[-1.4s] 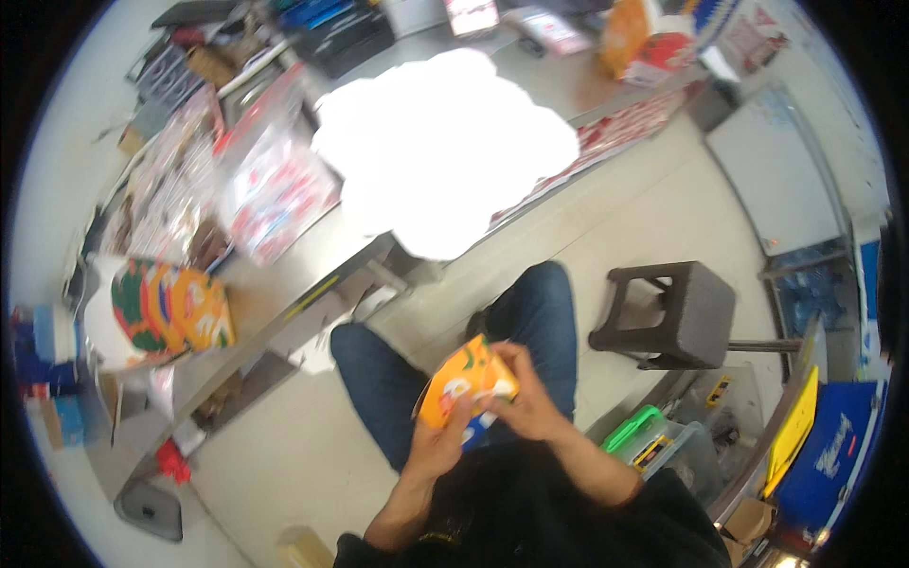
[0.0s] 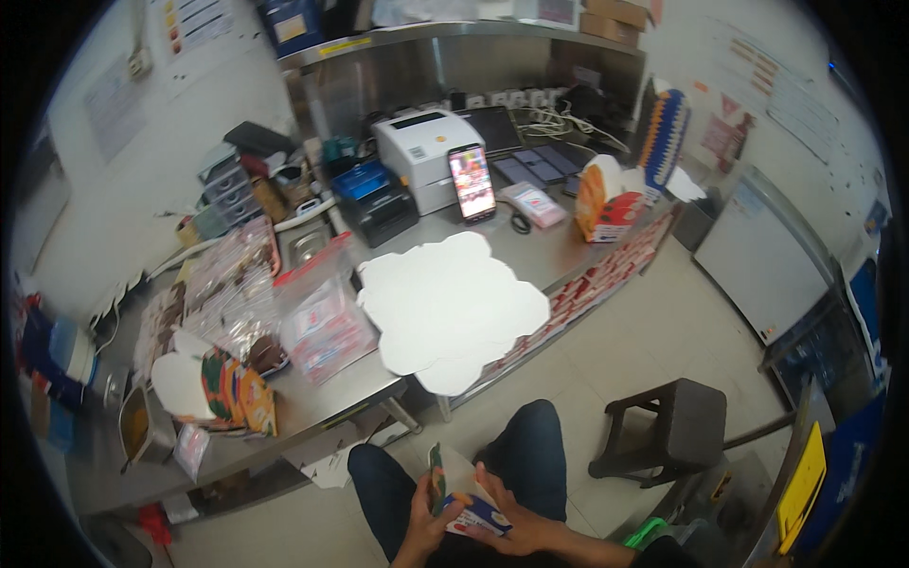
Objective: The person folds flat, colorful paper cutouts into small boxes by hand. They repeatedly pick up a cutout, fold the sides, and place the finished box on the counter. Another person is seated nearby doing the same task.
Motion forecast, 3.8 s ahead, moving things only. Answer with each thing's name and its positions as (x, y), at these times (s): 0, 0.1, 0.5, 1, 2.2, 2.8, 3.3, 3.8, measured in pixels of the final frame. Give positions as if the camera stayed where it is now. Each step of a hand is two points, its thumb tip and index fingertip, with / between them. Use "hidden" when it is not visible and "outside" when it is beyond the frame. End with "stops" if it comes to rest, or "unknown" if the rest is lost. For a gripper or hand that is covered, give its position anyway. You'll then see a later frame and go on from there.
colorful folded paper box: (466, 494) (460, 491) (420, 492) (459, 505) (331, 440) (179, 387) (166, 372) hidden
stack of nested colorful paper boxes: (219, 390) (219, 390) (219, 390) (219, 390) (324, 468) (223, 404) (218, 395) hidden
left hand: (465, 505)/(446, 471) (466, 505)/(442, 471) (444, 523)/(408, 463) (357, 479)/(258, 471) (358, 467)/(283, 443) (269, 414)/(215, 433) (352, 451)/(297, 447) (420, 473)/(377, 447)
right hand: (469, 534)/(484, 468) (470, 527)/(484, 469) (494, 502)/(481, 475) (476, 502)/(458, 469) (350, 485)/(309, 440) (525, 473)/(566, 441) (514, 462)/(556, 432) (650, 451)/(677, 436)

